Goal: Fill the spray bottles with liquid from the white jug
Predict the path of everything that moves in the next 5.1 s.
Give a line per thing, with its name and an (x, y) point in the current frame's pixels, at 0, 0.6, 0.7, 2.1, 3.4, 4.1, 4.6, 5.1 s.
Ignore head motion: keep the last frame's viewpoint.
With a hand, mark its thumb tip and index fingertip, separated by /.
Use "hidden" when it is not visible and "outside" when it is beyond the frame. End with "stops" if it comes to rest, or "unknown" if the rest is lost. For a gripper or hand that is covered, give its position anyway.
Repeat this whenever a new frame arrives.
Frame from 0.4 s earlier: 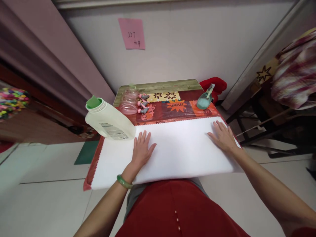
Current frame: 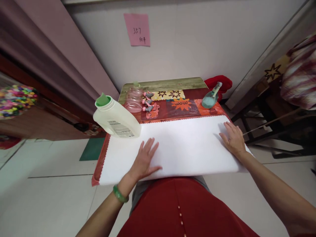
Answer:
pink translucent bottle: (133, 106) (133, 106) (133, 106) (175, 138) (169, 184) (168, 130) (173, 126) (171, 126)
grey and pink spray head with tube: (148, 109) (148, 109) (148, 109) (177, 105) (215, 134) (213, 120) (209, 121) (208, 123)
left hand: (160, 165)/(158, 144) (152, 155)/(156, 143) (153, 126)/(153, 119) (180, 111)/(180, 117) (154, 163)/(186, 187) (173, 139)/(163, 125) (178, 134)/(167, 120) (177, 136)/(164, 122)
right hand: (220, 133)/(224, 123) (219, 135)/(218, 129) (218, 135)/(218, 129) (176, 133)/(176, 118) (224, 141)/(207, 149) (212, 123)/(216, 123) (211, 127)/(210, 121) (189, 136)/(192, 128)

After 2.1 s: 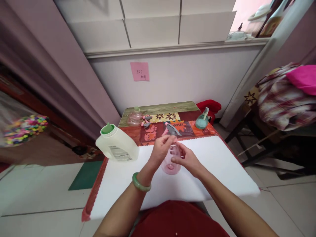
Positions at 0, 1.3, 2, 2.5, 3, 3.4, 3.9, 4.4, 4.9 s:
pink translucent bottle: (171, 161) (166, 215) (166, 153) (171, 148) (169, 148) (170, 147) stops
grey and pink spray head with tube: (171, 131) (203, 159) (207, 142) (205, 142) stops
white jug with green spout: (117, 145) (117, 145) (117, 145) (117, 145) (117, 145) (117, 145) (118, 147) (119, 149) (127, 165)
left hand: (174, 137)/(174, 142) (151, 190)/(183, 217) (171, 162)/(161, 148) (176, 156)/(165, 142) (175, 159)/(162, 144) (147, 168)/(135, 158) (104, 150)/(102, 148) (103, 147)/(102, 148) (115, 163)/(109, 159)
right hand: (171, 158)/(171, 142) (205, 166)/(197, 173) (206, 146)/(210, 145) (207, 149)/(206, 142) (186, 159)/(188, 150) (166, 154)/(175, 140) (166, 168)/(177, 154) (137, 172)/(147, 146) (137, 173)/(137, 157)

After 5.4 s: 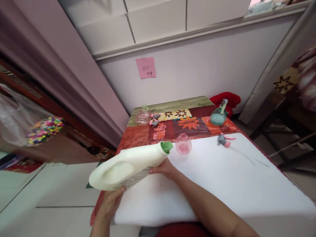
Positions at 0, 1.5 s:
white jug with green spout: (131, 166) (136, 147)
left hand: (123, 184)/(121, 170) (135, 163)/(124, 150)
right hand: (149, 174)/(147, 156) (171, 144)/(166, 142)

